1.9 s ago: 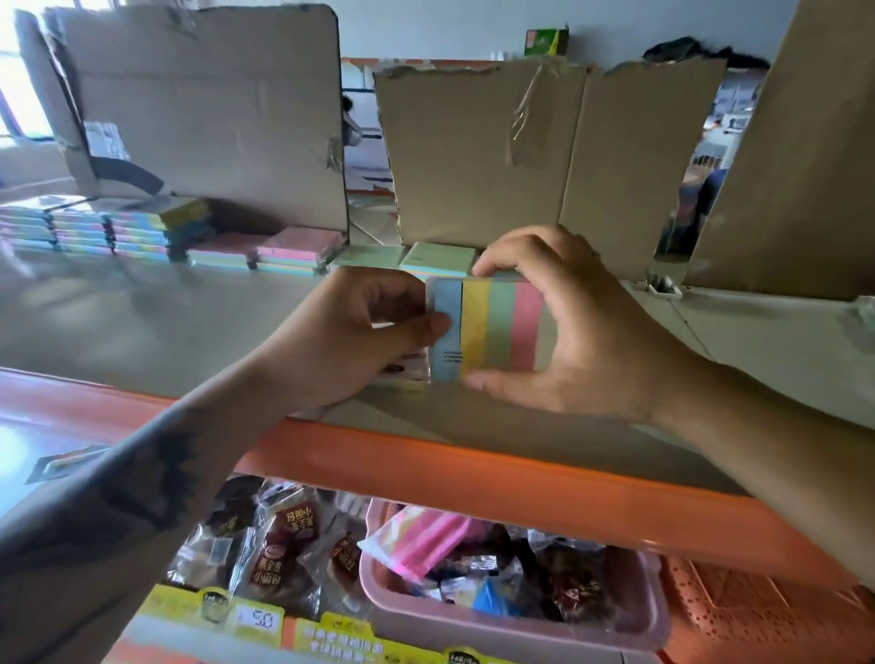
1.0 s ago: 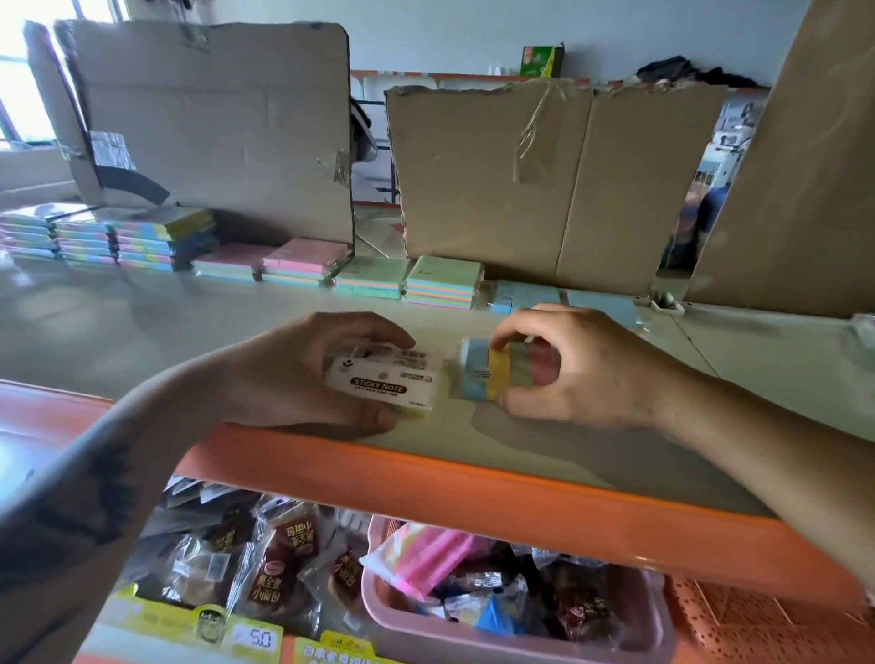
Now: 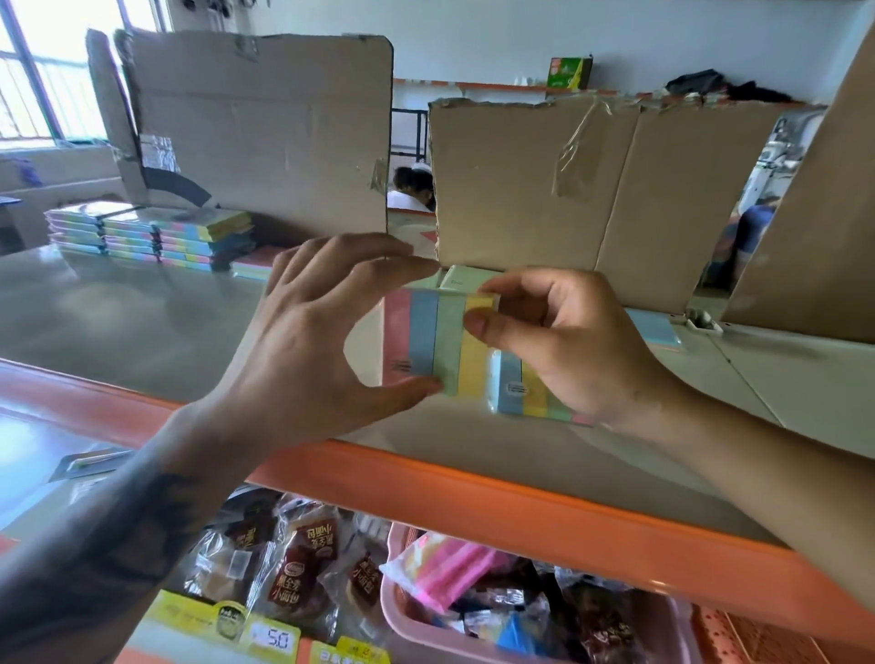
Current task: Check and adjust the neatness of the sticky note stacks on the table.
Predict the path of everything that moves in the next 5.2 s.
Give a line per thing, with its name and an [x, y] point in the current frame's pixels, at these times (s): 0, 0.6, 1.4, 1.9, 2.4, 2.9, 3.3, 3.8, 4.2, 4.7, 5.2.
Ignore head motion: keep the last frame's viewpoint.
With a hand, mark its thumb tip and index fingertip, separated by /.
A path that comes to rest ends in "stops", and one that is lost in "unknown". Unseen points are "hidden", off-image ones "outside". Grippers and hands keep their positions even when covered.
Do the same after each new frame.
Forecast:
striped sticky note pad (blue, yellow, green, pink): [536, 393] [536, 393] [422, 359] [131, 289] [74, 273] [119, 190] [135, 211] [129, 208] [141, 215] stops
striped sticky note pad (pink, blue, green, yellow): [437, 342] [442, 348] [301, 333] [35, 270] outside outside outside outside outside outside [3, 186]
left hand: [440, 377]/[420, 268] [440, 391]/[435, 299] [307, 362]/[328, 298] [56, 301]/[117, 260] outside/[53, 265] outside/[32, 250] [4, 308]/[50, 263] outside/[34, 253] outside/[17, 235] outside outside/[18, 255]
right hand: [465, 320]/[472, 312] [489, 315]/[492, 303] [439, 400]/[425, 333] [151, 328]/[183, 281] [78, 304]/[105, 267] [113, 204]/[128, 186] [114, 216]/[136, 206] [92, 215]/[114, 196] outside/[27, 253] [12, 206]/[36, 174] [71, 220]/[92, 200]

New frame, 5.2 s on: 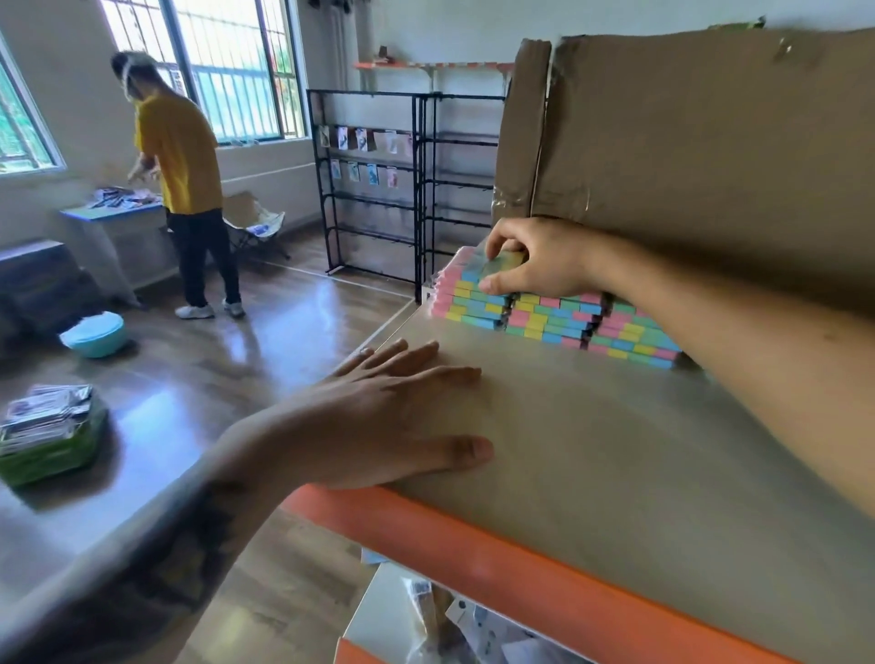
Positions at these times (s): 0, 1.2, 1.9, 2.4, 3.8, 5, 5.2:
striped sticky note pad (pink, blue, green, yellow): [481, 267] hidden hidden hidden outside stops

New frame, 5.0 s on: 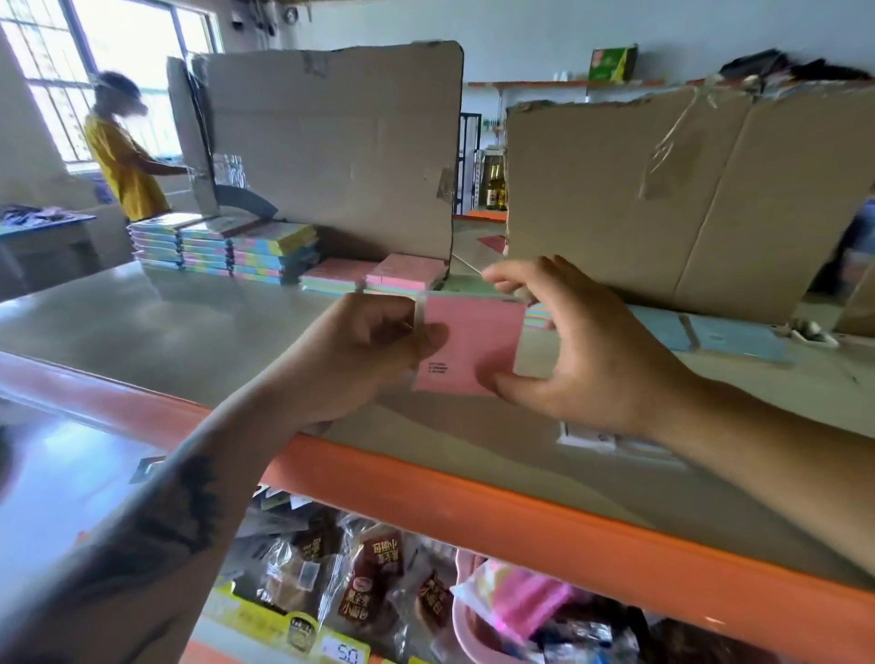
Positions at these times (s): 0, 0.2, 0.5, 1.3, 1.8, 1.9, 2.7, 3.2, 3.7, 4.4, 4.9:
pink sticky note pad: [469, 345] [466, 345] [482, 369] [495, 392] [495, 392] [495, 392] [495, 392] [495, 392] [447, 373] [412, 356] [412, 356]
green sticky note pad: [608, 438] [608, 438] [608, 438] [584, 400] [523, 364] [522, 358] [509, 343] [581, 369] [569, 380] [475, 264] [471, 285]
left hand: [449, 335]/[437, 352] [445, 330]/[431, 359] [462, 369]/[448, 305] [491, 416]/[499, 341] [499, 372]/[488, 357] [496, 366]/[472, 360] [474, 340]/[486, 336] [513, 434]/[511, 334] [469, 409]/[464, 343] [423, 384]/[451, 330] [429, 386]/[447, 327]
right hand: [482, 379]/[481, 288] [482, 402]/[466, 297] [484, 414]/[477, 352] [553, 452]/[554, 345] [505, 403]/[504, 338] [517, 371]/[511, 339] [510, 403]/[505, 318] [577, 408]/[564, 347] [561, 413]/[554, 359] [468, 291]/[465, 259] [467, 300]/[465, 280]

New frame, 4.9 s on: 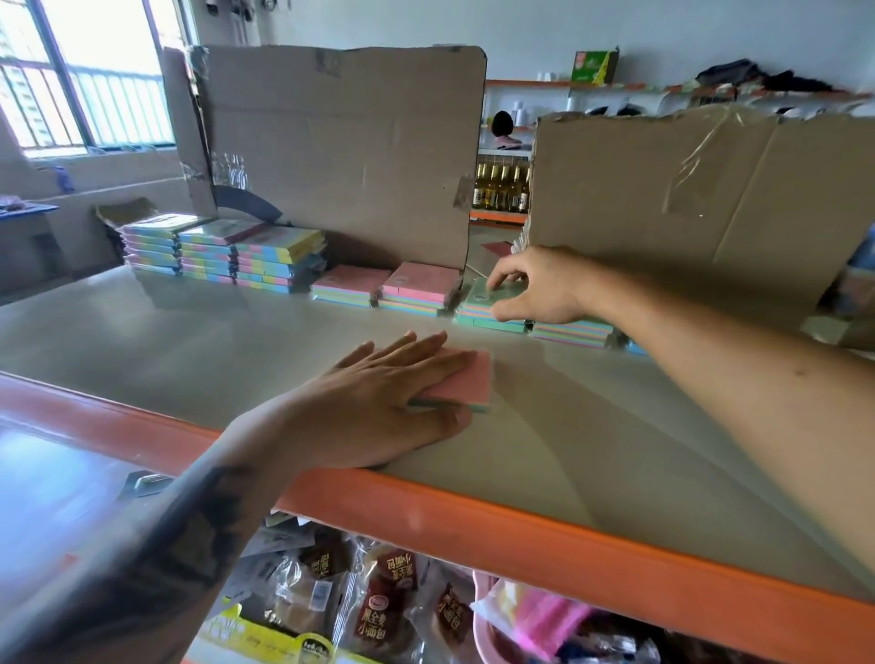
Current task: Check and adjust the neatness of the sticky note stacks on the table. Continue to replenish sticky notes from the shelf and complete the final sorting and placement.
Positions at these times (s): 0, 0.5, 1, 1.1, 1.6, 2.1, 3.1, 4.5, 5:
pink sticky note pad: [454, 379] [454, 379] [381, 352] [339, 331] [321, 257] [336, 267] hidden hidden hidden
left hand: [467, 409]/[478, 346] [465, 418]/[461, 343] [390, 384]/[403, 309] [350, 362]/[368, 292] [332, 282]/[360, 245] [347, 280]/[371, 262] [359, 300]/[403, 272] outside outside
right hand: [489, 314]/[484, 292] [489, 334]/[475, 303] [445, 350]/[437, 309] [424, 350]/[420, 312] [355, 363]/[365, 334] [352, 363]/[366, 333] [386, 369]/[402, 328] outside outside

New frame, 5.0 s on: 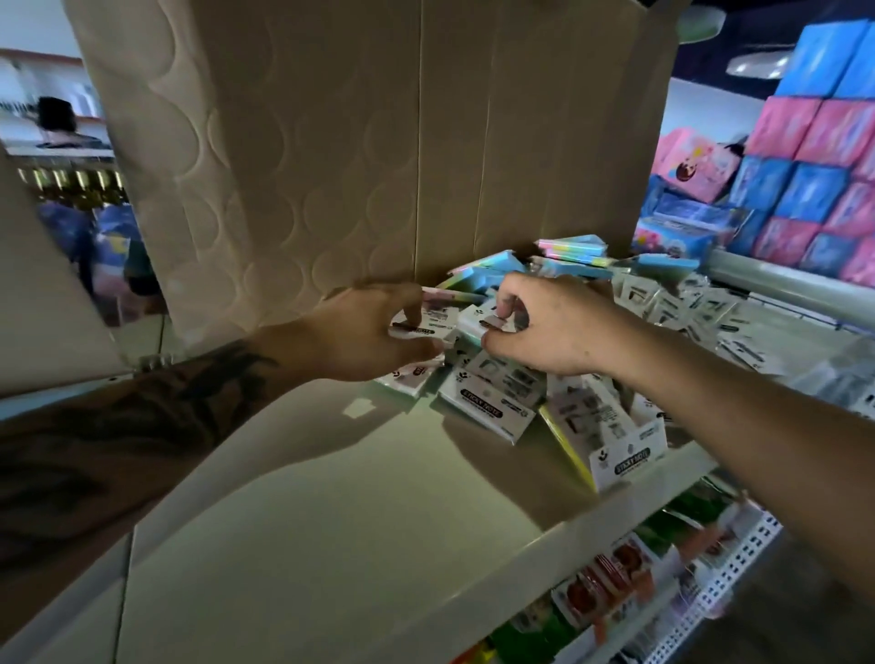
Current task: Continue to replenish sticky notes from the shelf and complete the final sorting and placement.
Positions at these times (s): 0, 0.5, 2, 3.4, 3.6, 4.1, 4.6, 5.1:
green sticky note pad: [488, 323] [488, 336] outside outside outside outside outside outside
right hand: [477, 339]/[499, 321] [481, 360]/[494, 327] outside outside outside unknown

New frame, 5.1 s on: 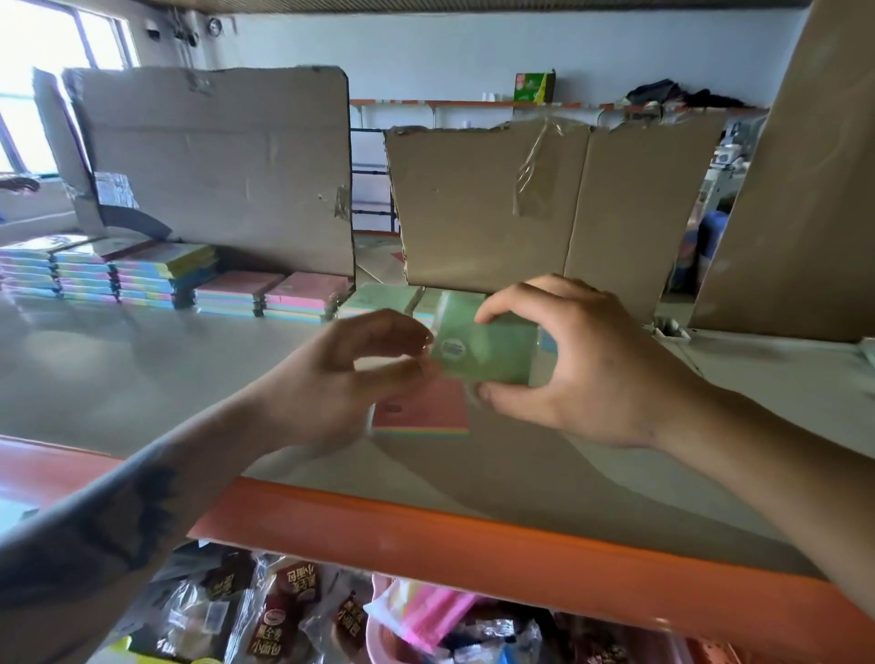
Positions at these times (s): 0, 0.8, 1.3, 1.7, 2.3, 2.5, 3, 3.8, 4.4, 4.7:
pink sticky note pad: [421, 407] [419, 399] [410, 394] [270, 354] [209, 270] [243, 260] [239, 271] [276, 279] hidden hidden
green sticky note pad: [484, 340] [455, 300] stops
left hand: [428, 378]/[431, 351] [422, 439]/[423, 363] [411, 423]/[404, 361] [302, 395]/[306, 324] [115, 371]/[188, 291] [119, 393]/[193, 328] [117, 393]/[195, 329] [423, 385]/[446, 336] outside outside
right hand: [479, 393]/[478, 326] [454, 323]/[447, 298] [428, 336]/[426, 308] [316, 401]/[337, 342] [278, 312]/[277, 277] [301, 293]/[294, 264] [298, 304]/[292, 285] [463, 379]/[456, 325] outside outside

